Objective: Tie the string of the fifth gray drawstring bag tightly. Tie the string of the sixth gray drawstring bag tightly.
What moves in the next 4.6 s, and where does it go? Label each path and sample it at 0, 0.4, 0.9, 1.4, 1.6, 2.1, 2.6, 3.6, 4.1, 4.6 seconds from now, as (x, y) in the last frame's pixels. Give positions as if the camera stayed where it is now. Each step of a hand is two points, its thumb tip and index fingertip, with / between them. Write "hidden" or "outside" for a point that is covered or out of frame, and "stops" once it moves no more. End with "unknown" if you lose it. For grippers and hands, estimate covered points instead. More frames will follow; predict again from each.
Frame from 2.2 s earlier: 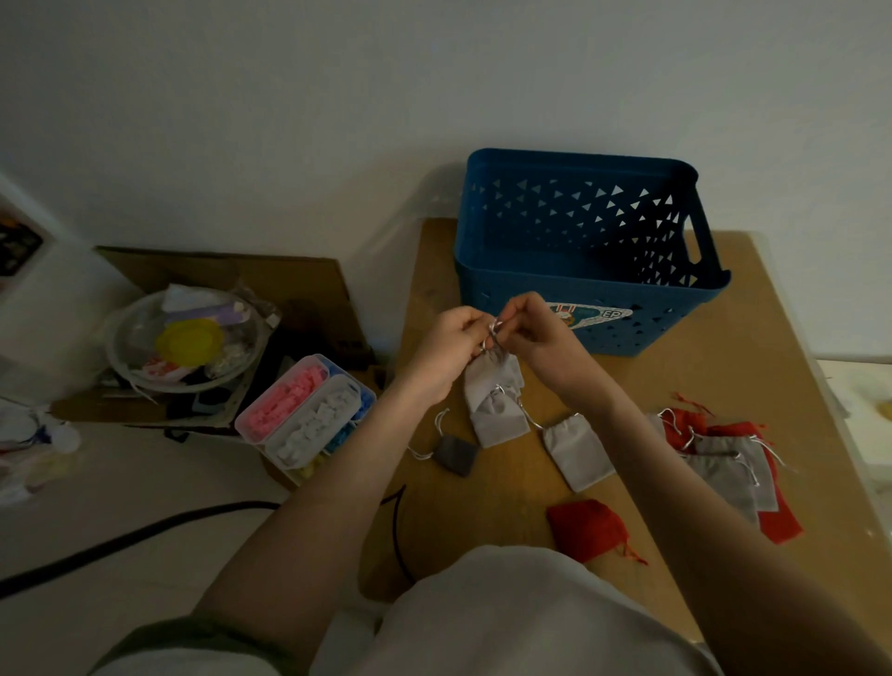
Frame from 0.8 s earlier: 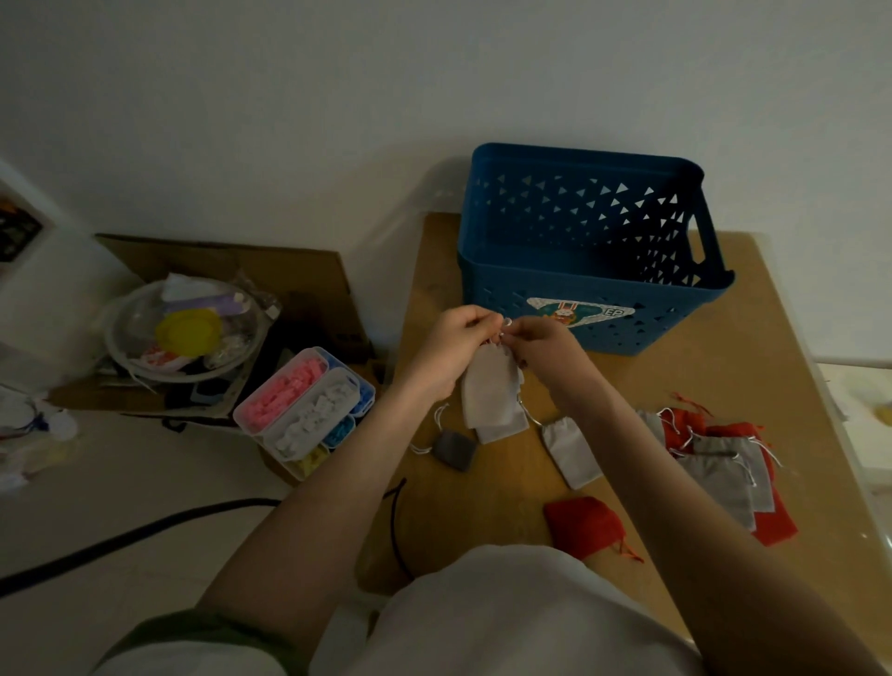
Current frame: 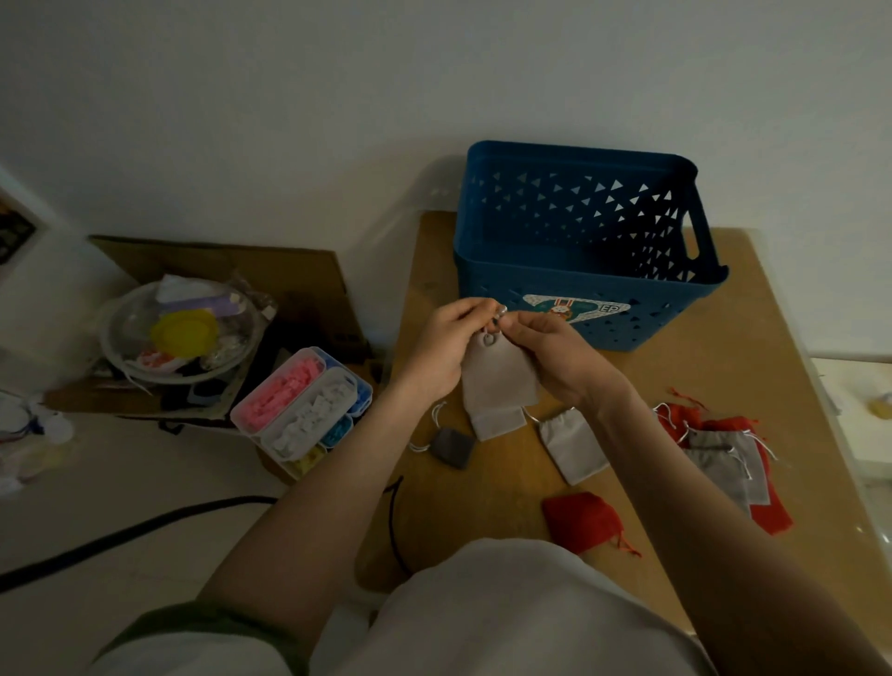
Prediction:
gray drawstring bag: (498, 374) (509, 371) (513, 378) (505, 379) (491, 393) (489, 381) (489, 379) (498, 414) (512, 428) (509, 437)
left hand: (493, 303)/(503, 317) (499, 327)/(500, 329) (499, 336)/(503, 333) (487, 337)/(494, 332) (494, 332)/(499, 328) (491, 339)/(493, 330) (490, 326)/(488, 331) (481, 382)/(482, 391) (495, 397)/(493, 403) (497, 377)/(494, 386)
right hand: (498, 319)/(480, 334) (501, 332)/(487, 340) (500, 335)/(485, 346) (495, 340)/(487, 357) (494, 329)/(490, 358) (491, 346)/(489, 351) (494, 343)/(493, 346) (523, 397)/(527, 383) (580, 439)/(587, 418) (564, 426)/(562, 429)

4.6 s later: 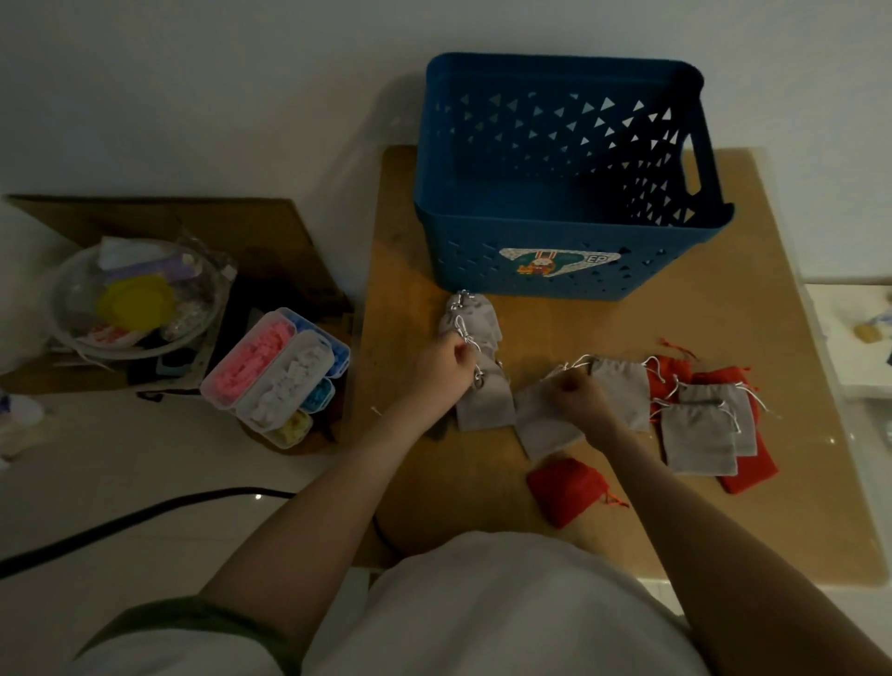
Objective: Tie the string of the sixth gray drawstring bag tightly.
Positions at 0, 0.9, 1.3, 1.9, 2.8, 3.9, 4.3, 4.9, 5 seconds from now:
gray drawstring bag: (544, 420) (488, 356) (465, 374) (463, 375) (465, 360) (488, 372) (492, 375) (483, 348) (487, 353)
left hand: (474, 345)/(471, 354) (457, 298)/(482, 307) (432, 311)/(455, 320) (454, 314)/(475, 319) (461, 278)/(470, 310) (469, 308)/(474, 307) (472, 293)/(467, 300) (449, 291)/(457, 277) (440, 300)/(444, 296)
right hand: (548, 387)/(546, 390) (521, 299)/(509, 312) (523, 310)/(511, 328) (465, 297)/(465, 318) (469, 303)/(470, 300) (479, 316)/(474, 296) (480, 294)/(459, 303) (504, 286)/(501, 292) (528, 291)/(522, 294)

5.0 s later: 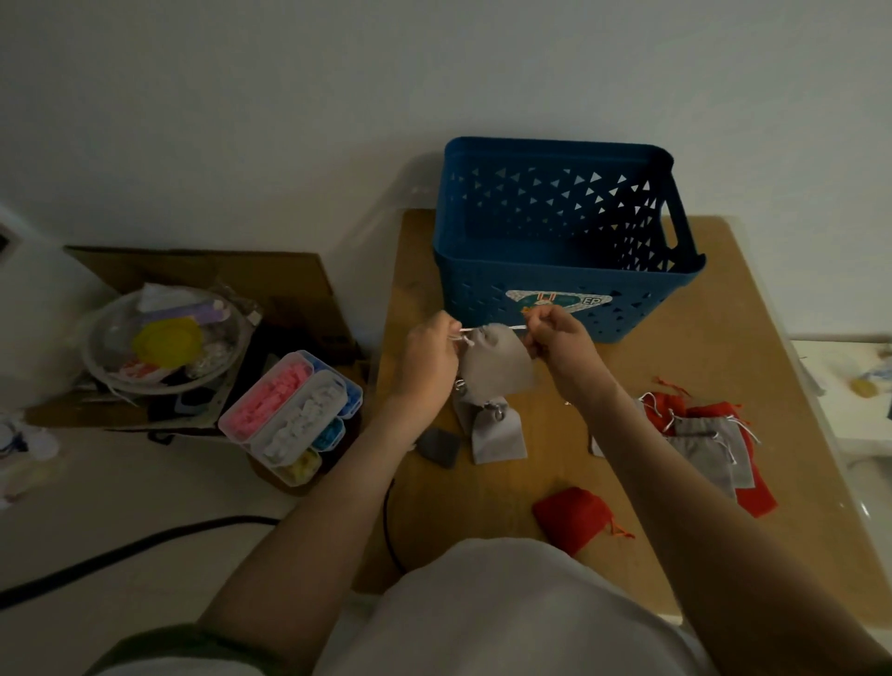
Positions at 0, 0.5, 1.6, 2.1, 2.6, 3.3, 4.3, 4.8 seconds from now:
gray drawstring bag: (496, 365) (487, 383) (487, 361) (484, 370) (488, 367) (492, 371) (486, 362) (482, 362)
left hand: (454, 328)/(458, 326) (485, 342)/(485, 370) (483, 309)/(495, 314) (494, 317)/(501, 328) (478, 313)/(481, 321) (488, 320)/(493, 326) (475, 329)/(484, 334) (478, 319)/(477, 312)
right hand: (531, 324)/(525, 325) (499, 332)/(487, 346) (499, 316)/(477, 313) (498, 317)/(477, 314) (487, 323)/(482, 339) (500, 305)/(498, 319) (484, 304)/(480, 311) (477, 300)/(472, 313)

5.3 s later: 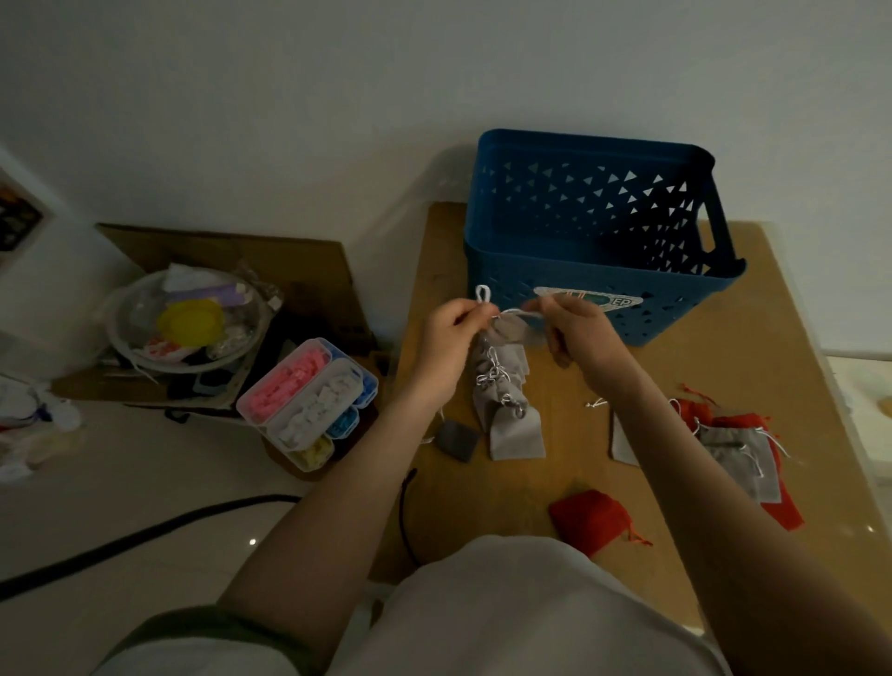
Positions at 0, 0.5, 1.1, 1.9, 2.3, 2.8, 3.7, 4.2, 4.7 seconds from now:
gray drawstring bag: (510, 334) (503, 340) (509, 377) (518, 374) (527, 373) (526, 374) (538, 348) (531, 364) (524, 366)
left hand: (490, 307)/(499, 316) (493, 293)/(494, 301) (495, 322)/(501, 329) (506, 320)/(513, 336) (500, 319)/(513, 337) (506, 315)/(513, 333) (508, 304)/(521, 304) (509, 321)/(514, 321) (498, 317)/(507, 308)
right hand: (547, 295)/(523, 312) (545, 302)/(540, 330) (513, 339)/(498, 334) (508, 331)/(512, 326) (511, 330)/(517, 323) (505, 343)/(505, 356) (512, 316)/(506, 323) (512, 321)/(507, 335) (506, 326)/(504, 339)

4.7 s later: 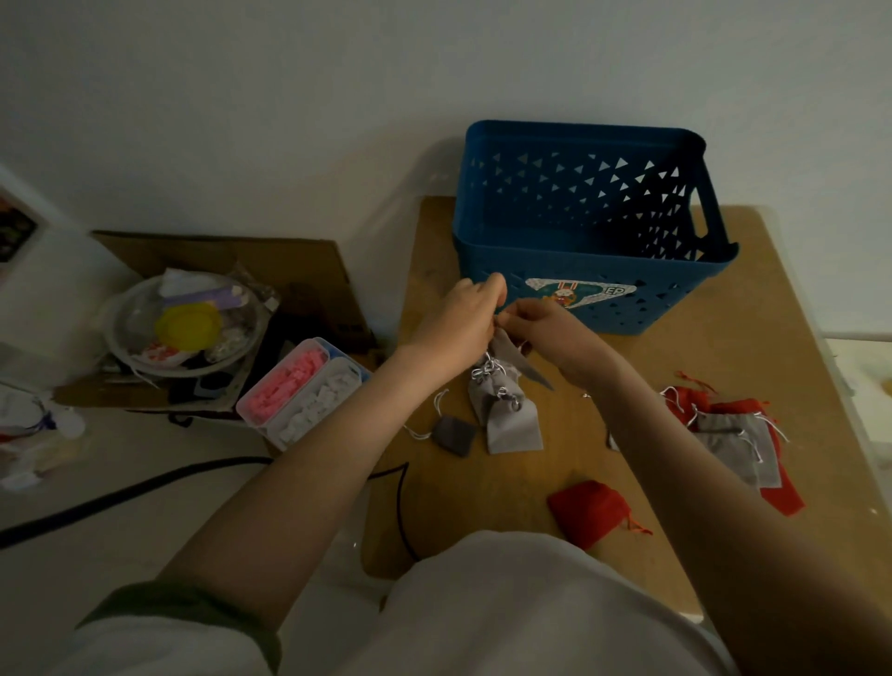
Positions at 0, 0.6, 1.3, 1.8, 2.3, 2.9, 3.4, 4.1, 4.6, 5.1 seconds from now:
left hand: (488, 310)/(496, 301) (497, 297)/(503, 282) (509, 306)/(502, 313) (508, 304)/(509, 305) (507, 302)/(509, 301) (502, 303)/(511, 307) (504, 320)/(511, 322) (497, 313)/(504, 311) (506, 303)/(506, 304) (506, 294)/(486, 279)
right hand: (496, 318)/(494, 332) (499, 312)/(488, 302) (515, 314)/(513, 302) (522, 309)/(514, 306) (514, 312)/(501, 307) (516, 324)/(507, 306) (515, 329)/(527, 304) (508, 328)/(493, 325) (510, 320)/(500, 322) (513, 312)/(496, 317)

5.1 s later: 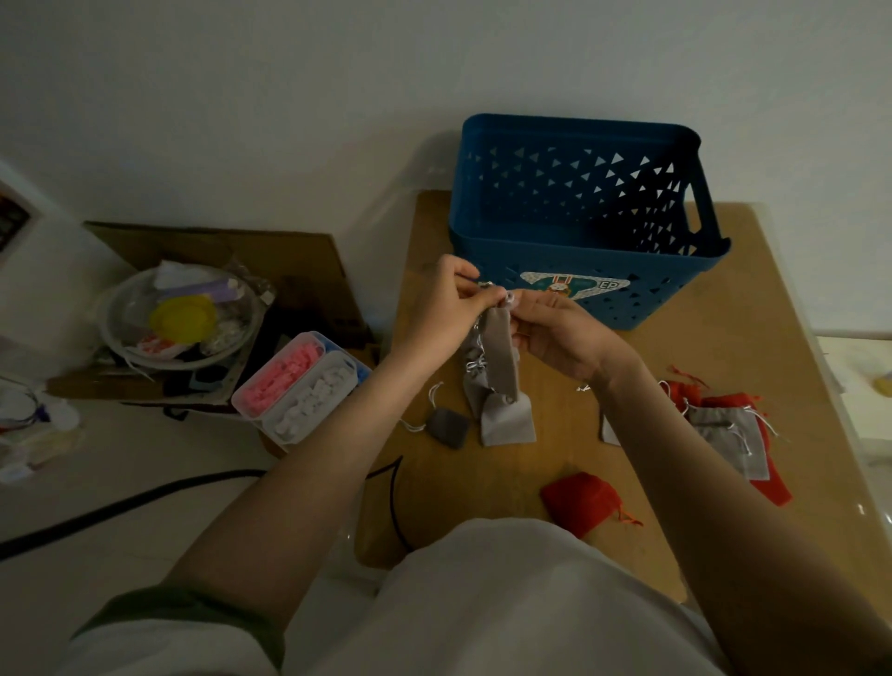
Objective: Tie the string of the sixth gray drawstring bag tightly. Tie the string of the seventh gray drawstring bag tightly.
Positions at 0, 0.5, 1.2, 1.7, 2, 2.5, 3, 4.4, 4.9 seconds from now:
gray drawstring bag: (499, 351) (501, 344) (506, 336) (495, 390) (500, 408) (505, 429) stops
gray drawstring bag: (609, 432) (609, 432) (609, 432) (609, 432) (609, 432) (609, 432) (628, 359) (565, 303) (542, 305)
left hand: (500, 286)/(480, 271) (499, 290)/(491, 286) (475, 302)/(482, 312) (480, 330)/(485, 343) (466, 367)/(468, 376) (481, 402)/(480, 372) (522, 362)/(521, 356) (478, 324)/(501, 330) (449, 317)/(465, 320)
right hand: (507, 304)/(490, 308) (507, 303)/(496, 309) (519, 308)/(514, 315) (506, 372)/(502, 371) (515, 417)/(512, 417) (515, 415)/(525, 399) (631, 415)/(641, 387) (560, 326)/(554, 336) (562, 350)/(557, 367)

